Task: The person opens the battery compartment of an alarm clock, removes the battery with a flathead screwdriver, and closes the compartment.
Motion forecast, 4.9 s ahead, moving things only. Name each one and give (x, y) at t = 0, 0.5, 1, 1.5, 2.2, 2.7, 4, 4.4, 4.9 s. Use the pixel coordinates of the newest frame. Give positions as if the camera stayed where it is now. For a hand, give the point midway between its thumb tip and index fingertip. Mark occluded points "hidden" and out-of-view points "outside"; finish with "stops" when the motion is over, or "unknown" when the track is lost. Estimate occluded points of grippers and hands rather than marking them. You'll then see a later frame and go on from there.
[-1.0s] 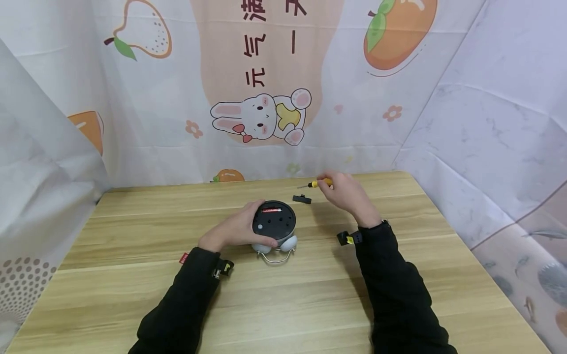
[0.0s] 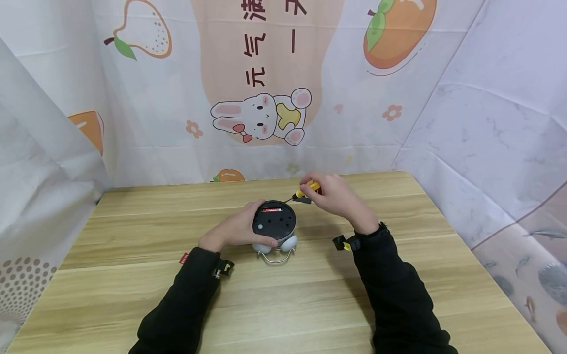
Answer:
right hand: (306, 189) (304, 192) (301, 194) (300, 194) (303, 198) (306, 200) (299, 208) stops

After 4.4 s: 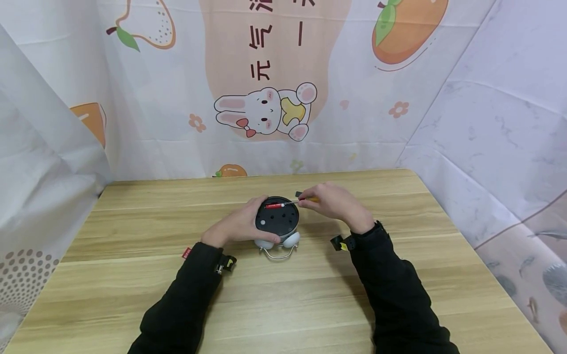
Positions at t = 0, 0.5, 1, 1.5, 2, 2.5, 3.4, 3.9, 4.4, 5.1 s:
yellow-handled screwdriver: (302, 201) (301, 200) (301, 200) (302, 199) (304, 195) (304, 195) (308, 194) (319, 184) (331, 189) (335, 195)
right hand: (304, 204) (304, 205) (299, 204) (300, 203) (301, 199) (301, 200) (308, 196) (320, 185) (333, 187) (337, 195)

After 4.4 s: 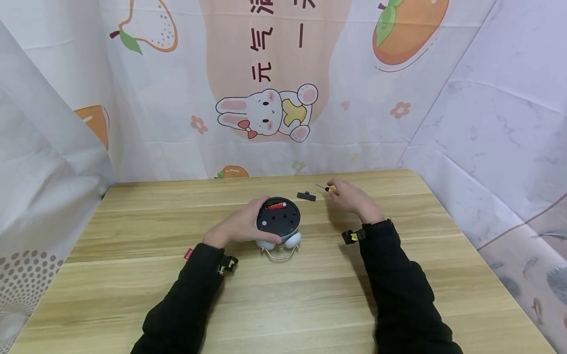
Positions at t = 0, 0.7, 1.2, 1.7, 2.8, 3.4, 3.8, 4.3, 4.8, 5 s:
yellow-handled screwdriver: (332, 190) (336, 196) (337, 202) stops
right hand: (334, 187) (339, 195) (339, 203) (339, 203) (313, 192) (292, 204) (289, 207) stops

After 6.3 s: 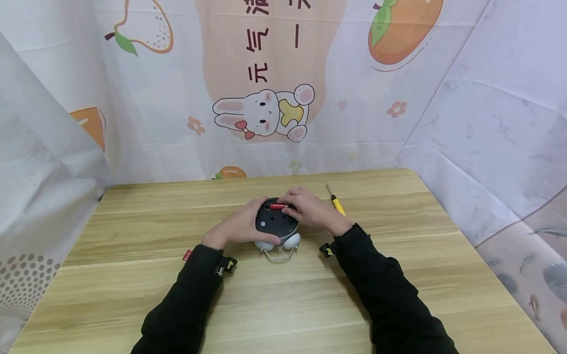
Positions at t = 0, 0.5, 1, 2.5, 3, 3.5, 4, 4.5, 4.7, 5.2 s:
red battery: (279, 206) (286, 205) (294, 203) (314, 209) stops
right hand: (284, 208) (292, 207) (303, 208) (323, 214) (323, 213) (319, 197) (315, 196) stops

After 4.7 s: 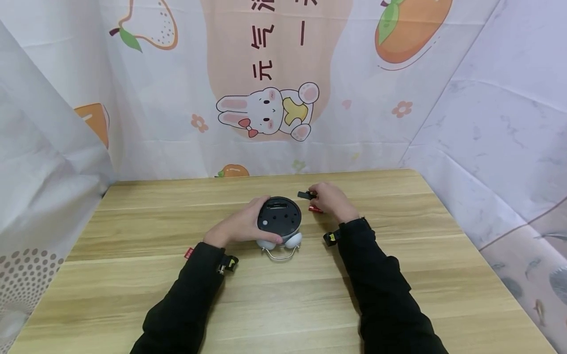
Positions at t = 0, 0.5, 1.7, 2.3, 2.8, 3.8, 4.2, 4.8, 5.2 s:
black battery cover: (307, 195) (307, 195) (306, 195) (305, 195) (301, 190) (279, 198) (277, 201) stops
right hand: (315, 198) (315, 197) (314, 196) (314, 195) (311, 191) (289, 198) (286, 201) stops

